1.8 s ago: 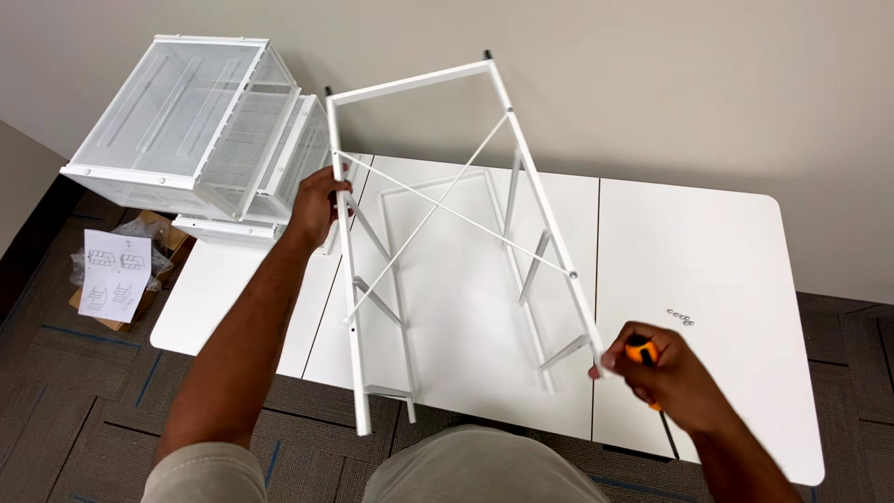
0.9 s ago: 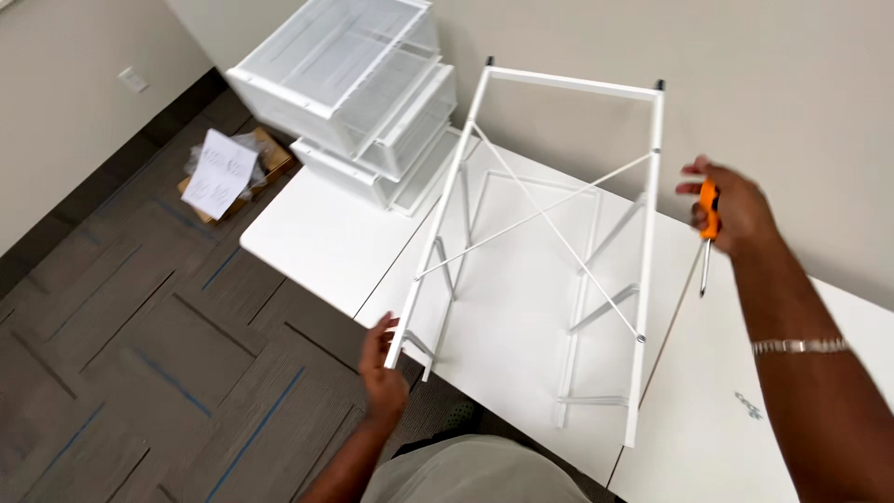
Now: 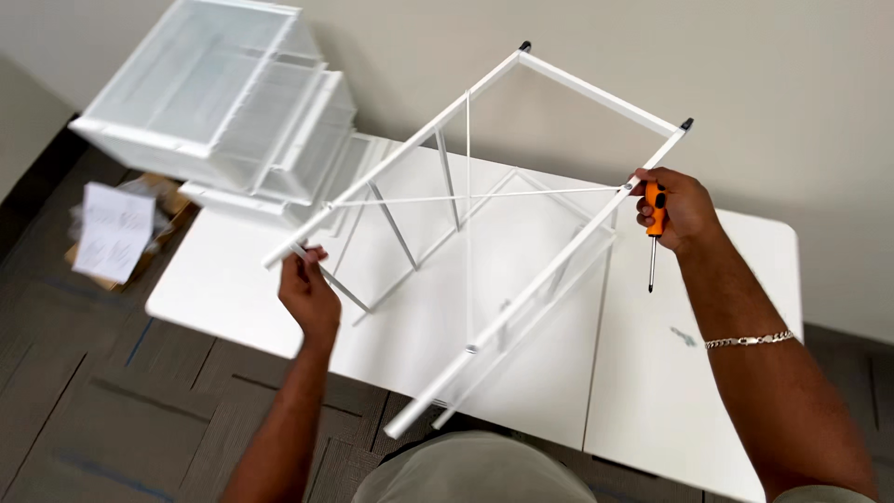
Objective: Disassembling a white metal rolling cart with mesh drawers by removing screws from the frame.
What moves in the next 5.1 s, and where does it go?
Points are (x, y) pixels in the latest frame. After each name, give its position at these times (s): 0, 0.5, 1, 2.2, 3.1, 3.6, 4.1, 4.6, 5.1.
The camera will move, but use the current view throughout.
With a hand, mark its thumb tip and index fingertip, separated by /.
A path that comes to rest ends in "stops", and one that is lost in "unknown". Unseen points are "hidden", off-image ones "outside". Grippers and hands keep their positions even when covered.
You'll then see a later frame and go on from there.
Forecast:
white metal cart frame: (475, 238) (510, 230) (515, 221) (498, 218) (446, 227) stops
orange-handled screwdriver: (654, 226) (668, 349) (631, 379) (395, 237) (384, 245) (384, 242) (373, 238) (374, 238) (379, 243)
small silver screw: (472, 348) (407, 283) (418, 278) (417, 275) hidden hidden hidden hidden hidden
small silver screw: (622, 189) (639, 284) (633, 290) stops
left hand: (306, 254)/(314, 251) (382, 146)/(390, 133) (329, 203)/(325, 195) (405, 266)/(416, 267) (414, 269)/(425, 262) (416, 266)/(426, 263) (416, 266)/(421, 261) stops
right hand: (639, 174)/(640, 182) (670, 283)/(663, 294) (637, 334)/(615, 320) (387, 219)/(403, 194) (369, 223)/(394, 214) (374, 219)/(391, 197) (355, 238)/(363, 205) (349, 229)/(358, 194) (366, 225)/(368, 199)

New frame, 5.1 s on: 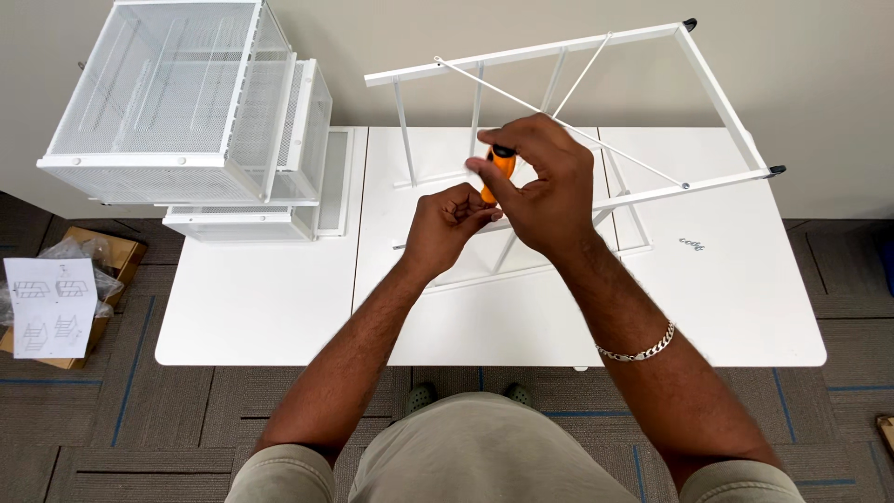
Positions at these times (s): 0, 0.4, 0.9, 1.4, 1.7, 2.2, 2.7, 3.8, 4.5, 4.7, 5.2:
left hand: (495, 213)/(491, 211) (491, 207)/(500, 195) (489, 209)/(495, 198) (490, 213)/(493, 200) stops
right hand: (476, 163)/(481, 133) (481, 160)/(478, 133) (473, 159)/(486, 133) (481, 155)/(487, 127) (479, 156)/(491, 123) (481, 149)/(494, 114) (505, 136)/(497, 128) (502, 142)/(480, 125) (475, 149)/(484, 126) (496, 139)/(483, 115) (478, 147)/(491, 117)

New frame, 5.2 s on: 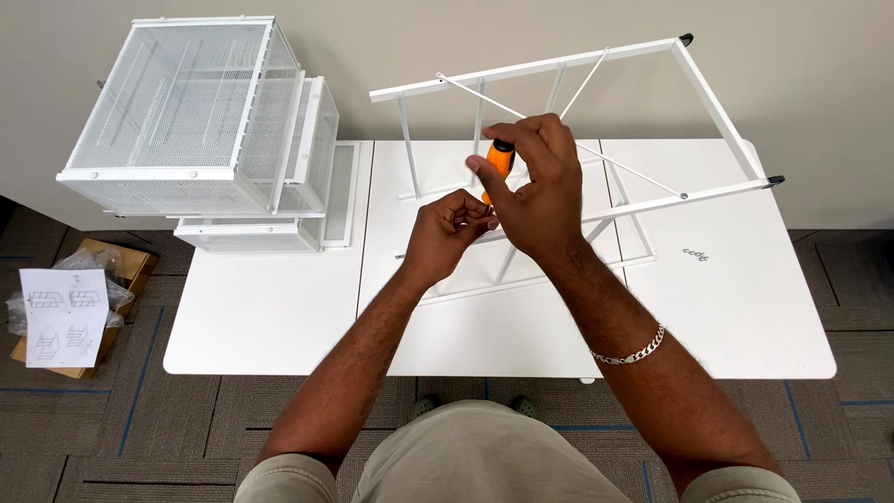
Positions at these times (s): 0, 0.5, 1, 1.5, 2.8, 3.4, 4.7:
white metal cart frame: (562, 151) (562, 151) (566, 150) (561, 146) (611, 153) (614, 155) (592, 160)
orange-handled screwdriver: (496, 173) (493, 171) (493, 181) (545, 198) (736, 265) (685, 268) (831, 157)
left hand: (493, 222)/(490, 213) (491, 221)/(488, 212) (476, 242)/(482, 233) (479, 233)/(481, 221) (735, 226)/(741, 206) (653, 212)/(659, 202) (660, 212)/(662, 200)
right hand: (477, 159)/(488, 130) (501, 158)/(492, 109) (507, 158)/(483, 117) (548, 159)/(529, 130) (723, 264)/(719, 261) (684, 269)/(681, 266) (870, 126)/outside

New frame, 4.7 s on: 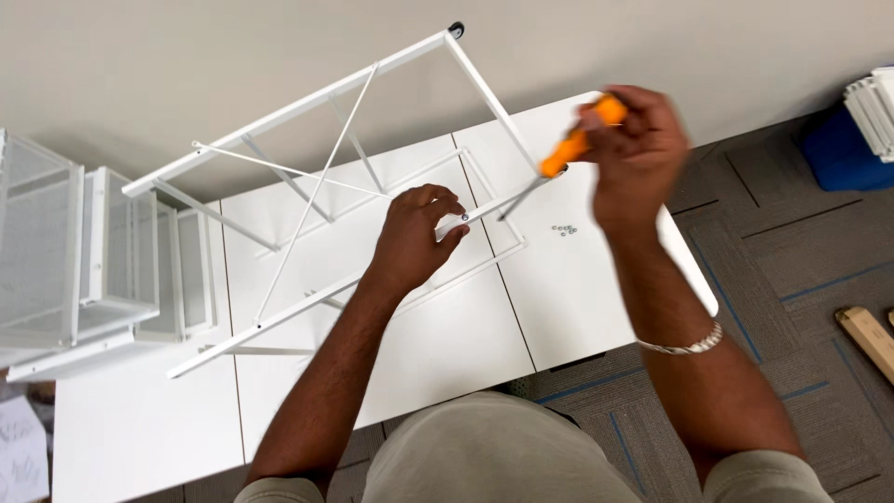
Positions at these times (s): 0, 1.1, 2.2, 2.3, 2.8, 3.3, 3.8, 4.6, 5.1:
white metal cart frame: (349, 210) (317, 235) (315, 237) (316, 237) (316, 237) (308, 256) stops
orange-handled screwdriver: (566, 151) (468, 172) (461, 174) stops
left hand: (463, 228)/(463, 214) (458, 227)/(466, 212) (458, 227)/(467, 214) (459, 226)/(468, 215) (459, 226)/(466, 213) (462, 206)/(470, 175) (458, 187)/(474, 171) (473, 193)/(466, 180) (473, 196)/(466, 176)
right hand: (585, 113)/(610, 92) (457, 163)/(469, 125) (447, 171)/(454, 130) (450, 167)/(456, 128) (455, 164)/(436, 132) (458, 169)/(432, 137) (464, 174)/(435, 137) (449, 165)/(464, 136) (446, 166)/(461, 131)

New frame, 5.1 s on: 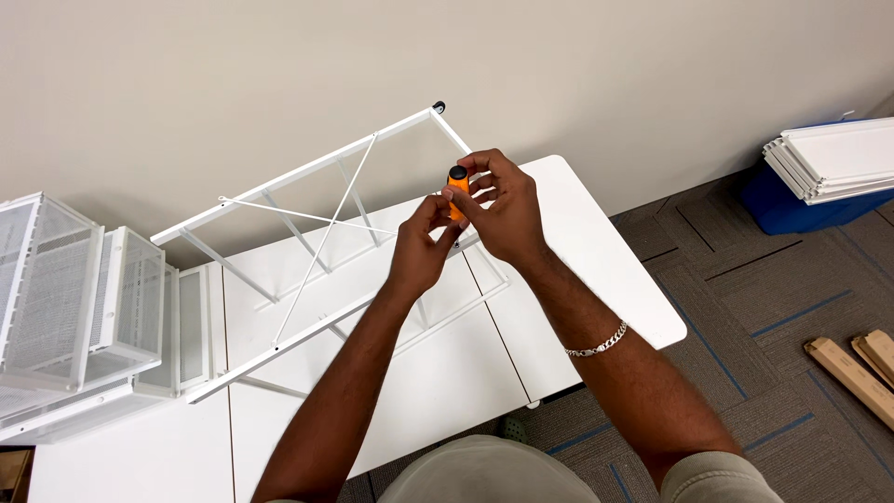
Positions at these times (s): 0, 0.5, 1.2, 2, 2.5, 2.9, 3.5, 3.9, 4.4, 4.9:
white metal cart frame: (344, 251) (344, 251) (351, 257) (358, 251) (362, 250) (356, 255) stops
orange-handled screwdriver: (457, 200) (550, 143) (553, 216) (551, 199) (551, 197) (499, 189) (470, 185) (461, 188) stops
left hand: (467, 220)/(461, 205) (188, 360)/(170, 352) (205, 346)/(206, 336) (224, 351)/(225, 342) (230, 351)/(223, 343) (354, 313)/(348, 300) (445, 242)/(449, 227) (451, 236)/(459, 221) (464, 216)/(464, 203) (474, 202)/(456, 192)
right hand: (446, 192)/(457, 166) (562, 113)/(551, 109) (537, 193)/(544, 200) (534, 185)/(540, 182) (533, 190)/(547, 187) (501, 152)/(505, 137) (467, 168)/(479, 148) (457, 175)/(462, 152) (450, 179)/(455, 156) (454, 173)/(450, 146)

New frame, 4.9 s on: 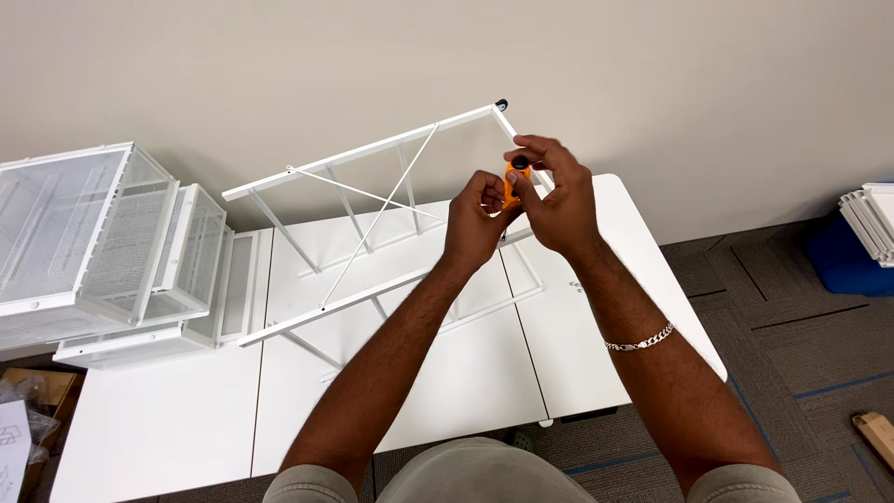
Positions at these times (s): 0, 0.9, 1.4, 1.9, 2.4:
left hand: (523, 204)/(506, 192) (529, 206)/(518, 169) (524, 203)/(523, 167) (520, 205)/(523, 176) (519, 202)/(526, 174)

